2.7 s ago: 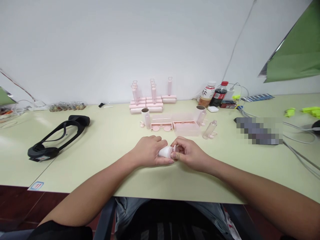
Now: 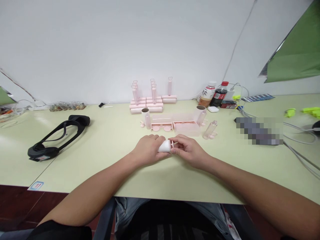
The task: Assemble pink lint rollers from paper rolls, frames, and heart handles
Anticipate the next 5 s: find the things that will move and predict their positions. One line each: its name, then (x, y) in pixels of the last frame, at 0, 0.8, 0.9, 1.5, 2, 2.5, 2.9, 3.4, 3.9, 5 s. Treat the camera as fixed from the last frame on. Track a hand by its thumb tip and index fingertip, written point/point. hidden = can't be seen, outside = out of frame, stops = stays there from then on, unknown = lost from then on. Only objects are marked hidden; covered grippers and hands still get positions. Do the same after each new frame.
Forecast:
pink lint roller head with white roll: (166, 146) (166, 145) (166, 145) (157, 137) (154, 138) (158, 143) (160, 144) (161, 146) (162, 146) (152, 137)
translucent pink handle tube: (210, 129) (210, 129) (210, 129) (210, 129) (210, 121) (170, 150) (172, 150) (172, 151) (172, 150) (172, 137)
pink heart loop cap: (213, 135) (213, 135) (213, 135) (213, 135) (213, 135) (213, 135) (213, 135) (213, 135) (213, 135) (203, 137)
left hand: (171, 154)/(163, 146) (173, 152)/(163, 145) (173, 152)/(163, 145) (164, 136)/(160, 130) (159, 130)/(157, 128) (165, 138)/(163, 132) (166, 140)/(163, 134) (166, 142)/(164, 137) (168, 141)/(164, 137) (159, 130)/(155, 126)
right hand: (171, 149)/(166, 143) (173, 147)/(167, 140) (172, 147)/(167, 140) (203, 118)/(211, 107) (198, 124)/(204, 128) (171, 156)/(169, 153) (169, 155)/(167, 154) (169, 155)/(174, 159) (168, 153)/(174, 157) (199, 137)/(204, 138)

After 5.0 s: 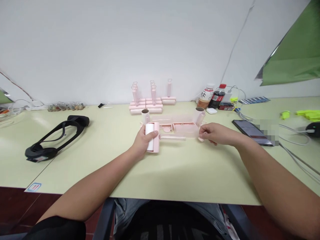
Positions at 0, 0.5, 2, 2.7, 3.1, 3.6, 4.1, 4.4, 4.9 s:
pink lint roller head with white roll: (152, 137) (151, 136) (155, 140) (157, 142) (151, 138) (188, 110) (195, 111) (183, 117) (171, 127)
translucent pink handle tube: (173, 137) (171, 135) (175, 142) (177, 144) (171, 141) (193, 125) (188, 128) (185, 130) (179, 134)
pink heart loop cap: (202, 138) (187, 134) (194, 143) (198, 147) (188, 144) hidden hidden hidden hidden
translucent pink roller cover: (186, 132) (186, 132) (186, 132) (186, 132) (186, 132) (186, 132) (169, 141) (167, 142) (152, 130)
left hand: (159, 131)/(155, 126) (157, 130)/(154, 126) (163, 134)/(157, 129) (165, 136)/(161, 131) (159, 134)/(154, 127) (149, 125)/(148, 121) (166, 146)/(165, 132) (173, 154)/(172, 140) (155, 134)/(153, 127)
right hand: (198, 138)/(202, 139) (187, 132)/(190, 134) (186, 135)/(185, 136) (193, 143)/(186, 142) (184, 146)/(174, 139) (190, 130)/(193, 131) (186, 132)/(189, 133) (180, 137)/(180, 137) (180, 143)/(187, 142)

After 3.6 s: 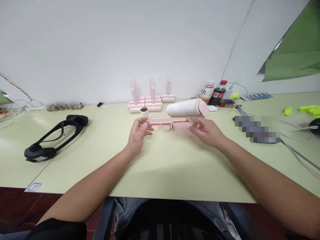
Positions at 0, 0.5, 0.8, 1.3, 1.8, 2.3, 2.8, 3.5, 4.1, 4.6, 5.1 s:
pink lint roller head with white roll: (187, 108) (195, 109) (182, 115) (171, 125) (160, 130) (160, 131) (159, 133) (159, 133) (157, 131) (151, 128) (151, 129)
translucent pink handle tube: (193, 123) (187, 126) (184, 129) (178, 133) (173, 134) (174, 134) (173, 138) (172, 139) (174, 139) (171, 131) (172, 131)
pink heart loop cap: hidden hidden hidden hidden hidden hidden hidden hidden (188, 143) (185, 132) (187, 131)
translucent pink roller cover: (182, 131) (167, 140) (166, 141) (150, 128) (148, 125) (151, 125) (155, 131) (156, 131) (154, 130) (149, 127) (149, 128)
left hand: (147, 124)/(147, 120) (165, 145)/(164, 131) (173, 152)/(171, 138) (154, 133)/(151, 125) (151, 127)/(145, 119) (152, 128)/(147, 120) (158, 135)/(153, 119) (163, 142)/(156, 120) (161, 140)/(152, 119) (156, 135)/(146, 118) (155, 134)/(147, 119)
right hand: (190, 128)/(193, 129) (185, 131)/(189, 131) (179, 136)/(179, 136) (179, 142)/(187, 140) (177, 141)/(179, 142) (177, 142)/(180, 142) (176, 144)/(179, 144) (174, 145)/(178, 147) (179, 130)/(176, 138) (184, 129)/(178, 130) (182, 135)/(177, 128)

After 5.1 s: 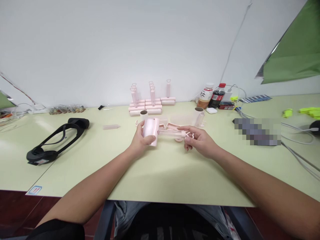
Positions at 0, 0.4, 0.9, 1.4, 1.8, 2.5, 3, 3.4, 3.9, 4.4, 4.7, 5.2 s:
pink lint roller head with white roll: (151, 131) (160, 136) (175, 98) (171, 105) stops
translucent pink handle tube: (171, 133) (182, 134) (180, 83) (172, 94) stops
pink heart loop cap: (186, 134) (201, 133) (183, 73) (173, 84) stops
translucent pink roller cover: (150, 131) (157, 136) (176, 100) (171, 106) stops
translucent pink handle tube: (111, 127) (111, 127) (111, 127) (121, 123) (130, 122) (133, 124) (135, 143) (141, 137) stops
white paper roll: (144, 116) (144, 116) (144, 116) (144, 116) (144, 116) (144, 116) (144, 116) (144, 117) (157, 115) (185, 126) (179, 127) (183, 130)
left hand: (155, 137)/(148, 122) (155, 128)/(158, 126) (115, 126)/(118, 119) (120, 131)/(123, 129) (131, 134)/(137, 130) (139, 130)/(140, 126) (140, 133)/(136, 129) (141, 119)/(143, 113) (147, 115)/(147, 119) (164, 141)/(164, 134) (166, 144)/(167, 136) (166, 148)/(167, 140)
right hand: (182, 138)/(177, 130) (177, 139)/(173, 133) (173, 83)/(179, 87) (168, 93)/(172, 95) (173, 95)/(175, 93) (180, 134)/(180, 136) (173, 138)/(174, 141) (172, 144)/(172, 145) (166, 132)/(165, 123) (183, 121)/(176, 123) (179, 121)/(170, 125) (181, 124)/(176, 126)

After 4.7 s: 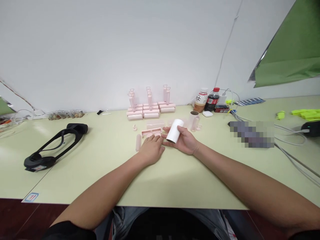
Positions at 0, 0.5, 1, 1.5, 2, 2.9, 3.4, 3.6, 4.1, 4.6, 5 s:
white paper roll: (175, 131) (179, 134) (180, 142) (177, 149) (176, 150) (176, 149) (176, 146) (177, 144) (177, 141) (174, 137) (174, 137)
round pink end cap: hidden hidden hidden (160, 138) (165, 140) (167, 140) (169, 135) (171, 133) hidden hidden hidden
left hand: (164, 147)/(165, 139) (164, 152)/(164, 144) (164, 152)/(166, 147) (161, 137)/(162, 136) (165, 140)/(162, 142) (164, 140)/(166, 138) (155, 143)/(157, 137) (156, 147)/(156, 147) (163, 151)/(159, 151) (161, 140)/(157, 148) (160, 140)/(160, 141)
right hand: (175, 125)/(168, 129) (177, 128)/(173, 130) (172, 140)/(173, 141) (171, 154)/(174, 152) (170, 154)/(171, 151) (169, 153)/(172, 151) (169, 142)/(169, 142) (169, 139)/(169, 139) (171, 136)/(172, 131) (178, 130)/(180, 131) (177, 131)/(173, 130)

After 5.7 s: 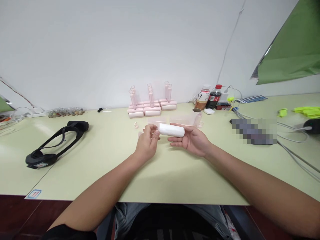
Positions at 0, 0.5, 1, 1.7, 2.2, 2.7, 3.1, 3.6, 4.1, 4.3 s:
white paper roll: (171, 130) (175, 137) (174, 137) (174, 143) (176, 143) (176, 145) (172, 150) (170, 149) stops
pink roller frame: (156, 128) (157, 127) (160, 136) (167, 129) (167, 131) (166, 136) (166, 138) (161, 150) stops
round pink end cap: (159, 128) (166, 132) (166, 134) hidden hidden hidden hidden hidden hidden hidden
round pink end cap: (184, 132) (182, 140) (180, 138) hidden hidden hidden hidden hidden hidden hidden
left hand: (158, 131)/(158, 128) (156, 134)/(157, 126) (157, 142)/(157, 141) (160, 136)/(164, 126) (165, 136)/(169, 129) (169, 142)/(167, 128) (170, 140)/(166, 136) (167, 134)/(166, 132) (168, 134)/(168, 134) (167, 131)/(166, 134)
right hand: (181, 126)/(172, 124) (179, 139)/(169, 129) (178, 135)/(170, 130) (185, 129)/(162, 142) (181, 131)/(166, 133) (178, 134)/(166, 137) (172, 134)/(163, 143) (174, 130)/(157, 148) (174, 132)/(155, 151) (174, 132)/(154, 149)

